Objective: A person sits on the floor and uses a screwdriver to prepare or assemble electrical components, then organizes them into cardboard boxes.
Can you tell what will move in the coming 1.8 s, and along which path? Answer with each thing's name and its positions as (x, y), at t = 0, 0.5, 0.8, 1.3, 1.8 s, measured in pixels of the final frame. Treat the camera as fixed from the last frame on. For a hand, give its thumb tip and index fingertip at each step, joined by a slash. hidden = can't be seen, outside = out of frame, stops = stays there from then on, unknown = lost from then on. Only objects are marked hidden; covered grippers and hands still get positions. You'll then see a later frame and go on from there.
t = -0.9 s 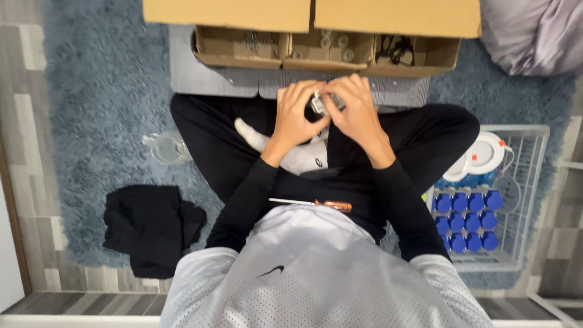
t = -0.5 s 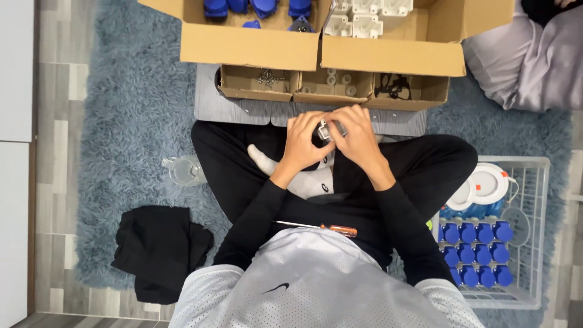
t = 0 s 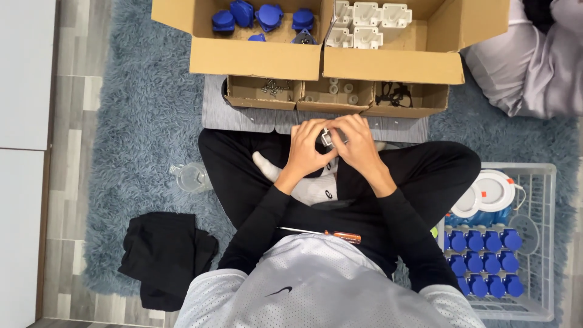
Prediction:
right hand: (331, 129)/(327, 128) (331, 131)/(328, 130) (332, 132)/(328, 131) (331, 135)/(327, 133) (353, 131)/(350, 127)

